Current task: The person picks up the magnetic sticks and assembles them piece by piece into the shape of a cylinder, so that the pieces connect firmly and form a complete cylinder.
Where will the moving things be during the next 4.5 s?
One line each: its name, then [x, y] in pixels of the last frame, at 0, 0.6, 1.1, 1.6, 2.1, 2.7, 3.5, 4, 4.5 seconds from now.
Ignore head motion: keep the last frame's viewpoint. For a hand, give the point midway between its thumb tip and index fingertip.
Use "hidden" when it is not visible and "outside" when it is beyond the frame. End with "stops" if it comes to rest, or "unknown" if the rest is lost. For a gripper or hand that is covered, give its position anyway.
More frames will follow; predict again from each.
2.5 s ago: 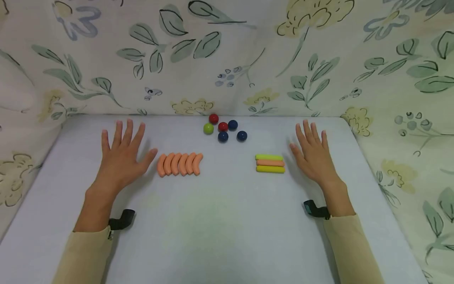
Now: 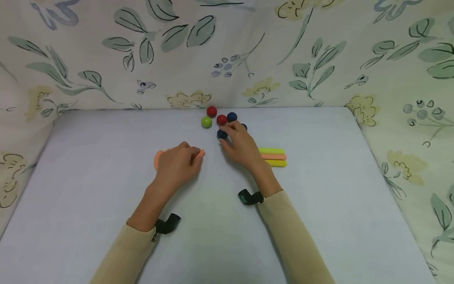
curved orange magnetic stick: [201, 155] [205, 158] [205, 158] [203, 155] [203, 157] [205, 158] [207, 162] stops
dark blue magnetic ball: [222, 134] [225, 141] [224, 141] [220, 141] [216, 142] [213, 143] [215, 147] [216, 150] [215, 152]
left hand: [200, 157] [204, 161] [206, 160] [206, 153] [205, 151] [206, 151] [208, 154] [209, 157] [210, 159]
right hand: [219, 134] [221, 140] [220, 141] [218, 142] [214, 142] [211, 143] [228, 130] [236, 127] [236, 132]

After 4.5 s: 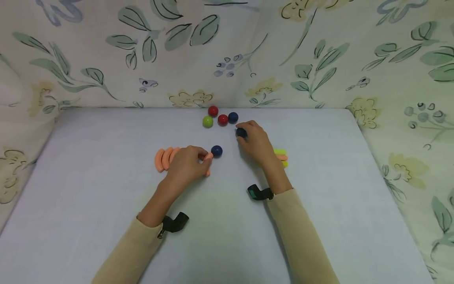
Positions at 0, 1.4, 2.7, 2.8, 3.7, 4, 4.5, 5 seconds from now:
curved orange magnetic stick: [208, 164] [208, 164] [210, 166] [210, 166] [214, 172] [215, 174] [219, 180] [220, 183]
dark blue magnetic ball: [216, 151] [216, 150] [214, 149] [214, 149] [213, 154] [212, 157] [209, 166] [210, 169]
dark blue magnetic ball: [241, 133] [221, 173] [220, 177] [220, 177] [230, 179] [232, 180] [238, 179] [239, 181]
left hand: [211, 158] [209, 157] [209, 157] [209, 157] [181, 144] [164, 143] [158, 154] [157, 157]
right hand: [237, 132] [216, 176] [214, 179] [214, 179] [224, 181] [227, 183] [234, 183] [234, 185]

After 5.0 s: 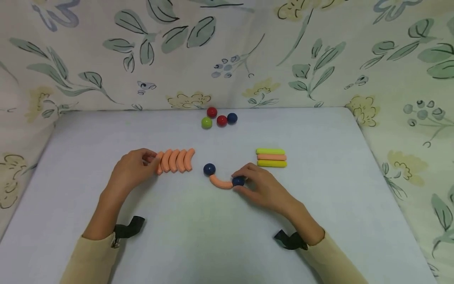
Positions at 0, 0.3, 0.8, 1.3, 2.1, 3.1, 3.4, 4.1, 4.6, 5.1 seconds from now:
curved orange magnetic stick: [158, 163] [156, 160] [156, 159] [153, 159] [152, 162] [192, 148] [204, 149] [212, 156] stops
left hand: [157, 159] [155, 161] [155, 161] [153, 159] [152, 158] [192, 145] [206, 144] [214, 153] stops
right hand: [233, 186] [237, 187] [238, 186] [238, 186] [238, 187] [238, 185] [238, 185] [237, 184] [239, 180] [240, 176]

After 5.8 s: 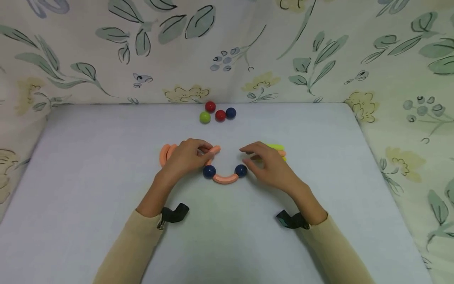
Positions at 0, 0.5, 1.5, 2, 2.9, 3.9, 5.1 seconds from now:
dark blue magnetic ball: [231, 113] [231, 113] [231, 113] [235, 118] [232, 139] [228, 145] [226, 148]
right hand: [241, 158] [237, 133] [227, 113] [232, 116] [230, 139] [226, 147] [232, 149]

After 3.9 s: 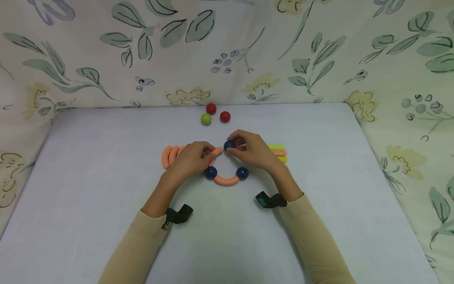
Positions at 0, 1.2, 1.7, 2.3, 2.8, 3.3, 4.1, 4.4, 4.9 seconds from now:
curved orange magnetic stick: [226, 182] [226, 182] [227, 182] [235, 177] [237, 175] [239, 173] [238, 163] [239, 162] [239, 159]
curved orange magnetic stick: [214, 155] [214, 155] [214, 155] [213, 161] [211, 169] [212, 174] stops
dark blue magnetic ball: [211, 173] [211, 173] [211, 174] [218, 176] [221, 180] [226, 181] [225, 181] [226, 181] [229, 178]
dark blue magnetic ball: [243, 173] [243, 173] [243, 172] [245, 162] [242, 158] [240, 154] [238, 154] [239, 154] [234, 150]
dark blue magnetic ball: [229, 146] [226, 148] [226, 149] [221, 147] [215, 151] [211, 155] [210, 155] [211, 155] [207, 158]
left hand: [216, 152] [215, 155] [215, 155] [213, 158] [208, 164] [205, 170] [190, 146] [181, 142] [163, 144]
right hand: [227, 147] [232, 150] [237, 175] [240, 164] [238, 159] [237, 154] [221, 184] [221, 183] [225, 181]

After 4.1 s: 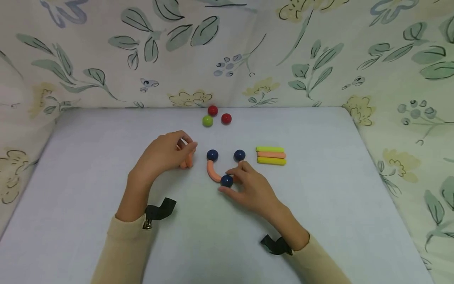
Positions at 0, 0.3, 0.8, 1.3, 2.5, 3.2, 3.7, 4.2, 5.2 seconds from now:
curved orange magnetic stick: [212, 173] [213, 173] [213, 175] [218, 178] [225, 180] stops
curved orange magnetic stick: [167, 157] [167, 157] [167, 157] [168, 157] [166, 156] [163, 154] [165, 152] [170, 146] [204, 144]
dark blue magnetic ball: [226, 181] [227, 181] [230, 179] [236, 175] [241, 173] stops
dark blue magnetic ball: [239, 155] [240, 155] [235, 151] [229, 148] [226, 149] stops
dark blue magnetic ball: [212, 155] [213, 155] [209, 158] [208, 165] [210, 170] [211, 173] stops
left hand: [192, 147] [184, 142] [166, 144] [167, 152] [166, 152] [164, 149] [165, 149] [170, 144] [206, 141]
right hand: [222, 184] [222, 183] [225, 181] [233, 179] [238, 176] stops

